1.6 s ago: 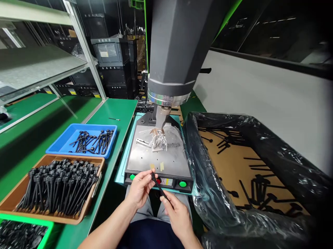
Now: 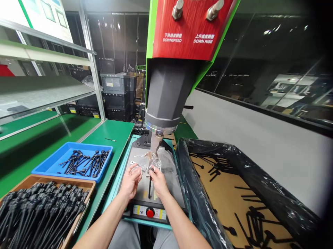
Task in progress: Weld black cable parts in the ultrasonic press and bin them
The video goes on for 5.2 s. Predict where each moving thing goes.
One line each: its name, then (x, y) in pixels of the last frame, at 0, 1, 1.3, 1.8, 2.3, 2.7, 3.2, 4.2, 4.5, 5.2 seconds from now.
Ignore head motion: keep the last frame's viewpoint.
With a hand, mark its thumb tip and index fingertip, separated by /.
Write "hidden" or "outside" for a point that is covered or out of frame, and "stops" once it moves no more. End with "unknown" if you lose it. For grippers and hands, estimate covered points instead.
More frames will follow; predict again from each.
black cable part with round head: (150, 183) (150, 164) stops
clear plastic film: (148, 162) (151, 161) (152, 161) (158, 160) (157, 160) (155, 158) (157, 159) (162, 160) stops
left hand: (141, 170)/(137, 165) (144, 165)/(143, 158) (145, 166)/(143, 159) (145, 162)/(143, 156) (144, 161)/(142, 154) (144, 158)/(142, 151) (144, 159)/(142, 153) (158, 167)/(159, 155) (159, 168)/(160, 156) (154, 168)/(155, 155)
right hand: (150, 170)/(150, 165) (152, 154)/(152, 152) (156, 155)/(155, 151) (161, 148)/(160, 148) (159, 163)/(159, 160) (165, 157)/(167, 151) (158, 173)/(157, 172) (166, 190)/(164, 190) (171, 201)/(169, 202) (174, 208)/(171, 208)

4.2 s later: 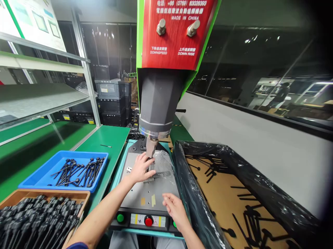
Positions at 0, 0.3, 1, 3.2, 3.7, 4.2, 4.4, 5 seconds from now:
right hand: (164, 196)/(162, 196) (169, 207)/(167, 208) (173, 215)/(169, 215) (181, 227)/(188, 211) (174, 216)/(174, 208) (147, 179)/(147, 172) (151, 170)/(150, 166) (149, 161)/(149, 158)

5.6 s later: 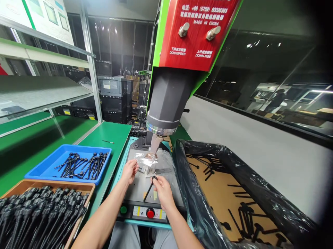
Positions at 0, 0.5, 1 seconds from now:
black cable part with round head: (149, 189) (157, 200) (145, 213)
clear plastic film: (150, 162) (159, 162) (159, 162)
left hand: (137, 160)/(135, 161) (155, 205)/(155, 198) (146, 229)/(143, 235)
right hand: (154, 178)/(153, 177) (153, 198)/(155, 193) (142, 216)/(141, 208)

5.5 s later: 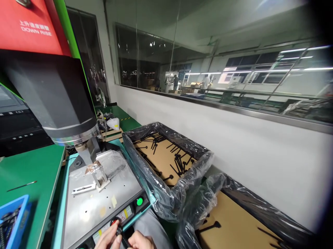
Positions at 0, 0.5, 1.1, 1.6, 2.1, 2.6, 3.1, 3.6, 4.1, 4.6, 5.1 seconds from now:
black cable part with round head: hidden (117, 240) (119, 231) (116, 234) (113, 234) (112, 236) (108, 212) (118, 189) (108, 195) (96, 174) (91, 180)
clear plastic film: (105, 168) (105, 168) (105, 168) (105, 168) (105, 168) (105, 168) (103, 175) (104, 177) (110, 181) (106, 183) (104, 182)

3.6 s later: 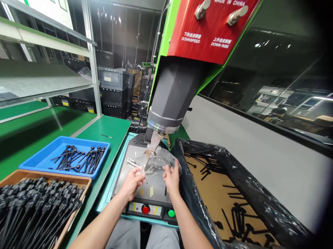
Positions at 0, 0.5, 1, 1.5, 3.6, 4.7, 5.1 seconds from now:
black cable part with round head: (166, 184) (156, 182) (155, 159) (149, 161) (148, 163) stops
clear plastic film: (157, 165) (162, 172) (160, 172) (158, 169) hidden (153, 164) (153, 164)
left hand: (146, 174)/(143, 169) (154, 191)/(150, 193) (150, 183)/(148, 187) (145, 177)/(143, 181) (138, 177)/(137, 176) (119, 200)/(113, 187) (119, 197)/(113, 186)
right hand: (169, 166)/(178, 161) (157, 169)/(156, 165) (153, 158)/(154, 154) (151, 153)/(150, 150) unknown

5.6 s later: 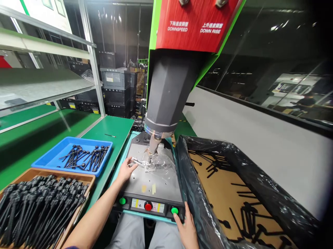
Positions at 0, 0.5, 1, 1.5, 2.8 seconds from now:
black cable part with round head: (148, 163) (148, 163) (150, 159) hidden (154, 198)
left hand: (137, 164)/(134, 159) (141, 169)/(138, 170) (138, 169)/(134, 171) (138, 165)/(135, 166) (158, 202)/(157, 193)
right hand: (177, 212)/(184, 201) (153, 193)/(150, 189) (153, 157)/(155, 150) unknown

